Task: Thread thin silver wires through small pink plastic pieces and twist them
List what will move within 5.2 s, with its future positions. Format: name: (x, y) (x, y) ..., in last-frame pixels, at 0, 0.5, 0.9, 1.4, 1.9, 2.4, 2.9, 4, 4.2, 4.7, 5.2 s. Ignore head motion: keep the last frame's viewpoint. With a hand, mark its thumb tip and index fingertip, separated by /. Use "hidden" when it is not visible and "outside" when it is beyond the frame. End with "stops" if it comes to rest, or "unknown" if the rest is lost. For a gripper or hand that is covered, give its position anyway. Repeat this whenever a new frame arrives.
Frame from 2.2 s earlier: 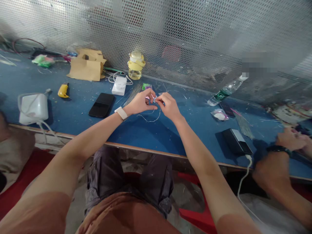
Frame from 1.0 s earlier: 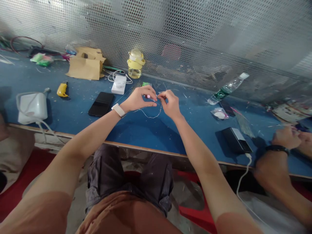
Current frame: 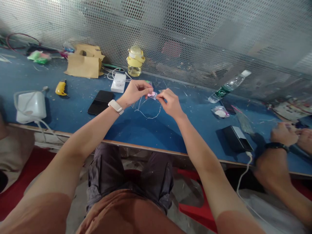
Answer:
thin twisted silver wire: (154, 118) (159, 110) (159, 112) (159, 111) (163, 110) (158, 110) (160, 113) (158, 116) (158, 117) (154, 114) (154, 114)
left hand: (156, 90)/(151, 92) (156, 97)/(151, 98) (154, 93)/(149, 96) (155, 102)/(154, 99) (156, 105)/(154, 96) (158, 100)/(149, 101) (154, 107)/(162, 105) (158, 113)/(158, 104) (159, 111)/(157, 104) (160, 102)/(154, 99) (157, 91)/(152, 95)
right hand: (156, 98)/(156, 101) (164, 90)/(163, 94) (163, 91)/(162, 94) (160, 92)/(160, 96) (158, 95)/(159, 99) (153, 98)/(155, 101) (161, 95)/(160, 98) (159, 95)/(157, 97) (158, 96)/(154, 99) (158, 95)/(155, 98) (158, 94)/(156, 97)

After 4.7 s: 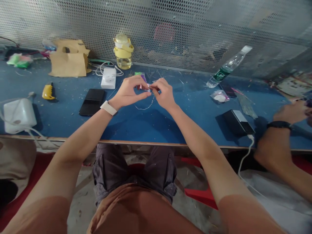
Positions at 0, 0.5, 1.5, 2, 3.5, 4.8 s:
thin twisted silver wire: (148, 107) (148, 108) (152, 99) (153, 90) (152, 95) (157, 97)
left hand: (153, 94)/(146, 91) (148, 82)/(144, 88) (146, 77)/(149, 88) (144, 83)/(148, 68) (146, 91)/(153, 82) (153, 98)/(160, 83)
right hand: (150, 86)/(148, 90) (150, 86)/(149, 89) (156, 79)/(154, 81) (159, 77)/(157, 80) (158, 79)/(156, 82) (160, 77)/(159, 81)

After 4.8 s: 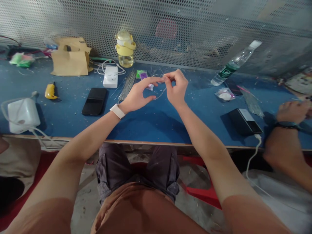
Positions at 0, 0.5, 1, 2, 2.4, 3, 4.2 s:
thin twisted silver wire: (160, 96) (158, 98) (153, 100) (154, 97) (151, 102) (151, 102) (149, 110)
left hand: (156, 97)/(164, 81) (157, 94)/(155, 59) (152, 81)/(147, 62) (150, 87)/(154, 84) (149, 81)/(150, 81) (149, 82)/(151, 86) (149, 93)/(145, 93)
right hand: (165, 75)/(163, 79) (160, 80)/(159, 84) (155, 82)/(155, 85) (155, 81)/(152, 83) (153, 82)/(150, 85) (155, 83)/(151, 84) (149, 90)/(151, 90)

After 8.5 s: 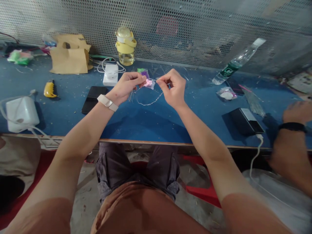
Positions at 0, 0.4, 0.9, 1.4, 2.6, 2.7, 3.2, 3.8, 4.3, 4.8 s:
thin twisted silver wire: (153, 103) (154, 93) (151, 102) (154, 103) (155, 108) (155, 107) (153, 108) (153, 109) (153, 105) (152, 103)
left hand: (150, 76)/(142, 86) (150, 81)/(143, 88) (149, 85)/(152, 82) (152, 86)/(152, 89) (152, 94)/(151, 86) (150, 96)/(151, 88) (151, 99)/(151, 92) (154, 91)/(148, 90) (152, 81)/(152, 86) (156, 81)/(149, 86)
right hand: (156, 80)/(158, 84) (156, 77)/(159, 82) (152, 82)/(156, 86) (153, 84)/(157, 86) (151, 88)/(156, 89) (151, 87)/(156, 89) (150, 87)/(156, 89) (152, 89)/(154, 90) (154, 85)/(155, 87) (153, 82)/(155, 86)

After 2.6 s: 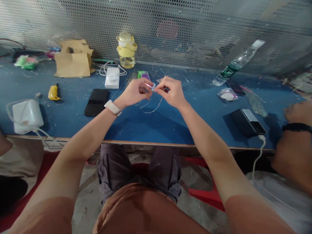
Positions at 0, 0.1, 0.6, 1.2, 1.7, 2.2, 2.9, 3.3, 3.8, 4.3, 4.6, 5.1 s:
thin twisted silver wire: (156, 109) (156, 109) (154, 109) (154, 110) (154, 107) (153, 104) (155, 107) (149, 106) (152, 107) (148, 112) (149, 109) (151, 89)
left hand: (152, 96)/(152, 88) (151, 97)/(152, 90) (152, 101)/(151, 94) (155, 93)/(149, 92) (152, 83)/(152, 88) (157, 83)/(150, 89) (156, 80)/(150, 90) (150, 88)/(151, 91) (151, 85)/(148, 92) (151, 88)/(147, 91) (150, 83)/(147, 89) (133, 72)/(133, 78)
right hand: (151, 90)/(157, 91) (151, 90)/(156, 91) (151, 89)/(156, 91) (153, 91)/(155, 92) (154, 87)/(156, 89) (153, 84)/(156, 88) (155, 83)/(157, 88) (151, 89)/(152, 90) (153, 89)/(149, 90) (153, 89)/(147, 89) (153, 87)/(147, 88) (160, 79)/(156, 84)

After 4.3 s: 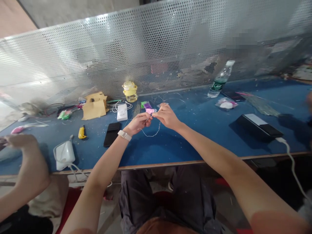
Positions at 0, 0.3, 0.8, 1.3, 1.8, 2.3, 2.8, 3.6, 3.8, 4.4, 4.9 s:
thin twisted silver wire: (155, 135) (154, 133) (153, 116) (153, 124) (156, 129) stops
left hand: (152, 116)/(149, 119) (151, 113)/(149, 117) (137, 107)/(137, 111) (147, 113)/(150, 111) (152, 118)/(154, 119) (154, 123)/(153, 121) (156, 125)/(152, 119) (150, 112)/(152, 118) (149, 111)/(152, 116) (151, 115)/(152, 116) (151, 118)/(151, 118)
right hand: (154, 116)/(150, 117) (154, 115)/(149, 116) (158, 107)/(157, 111) (153, 113)/(151, 114) (155, 115)/(152, 116) (155, 117)/(152, 118) (154, 117)/(151, 118) stops

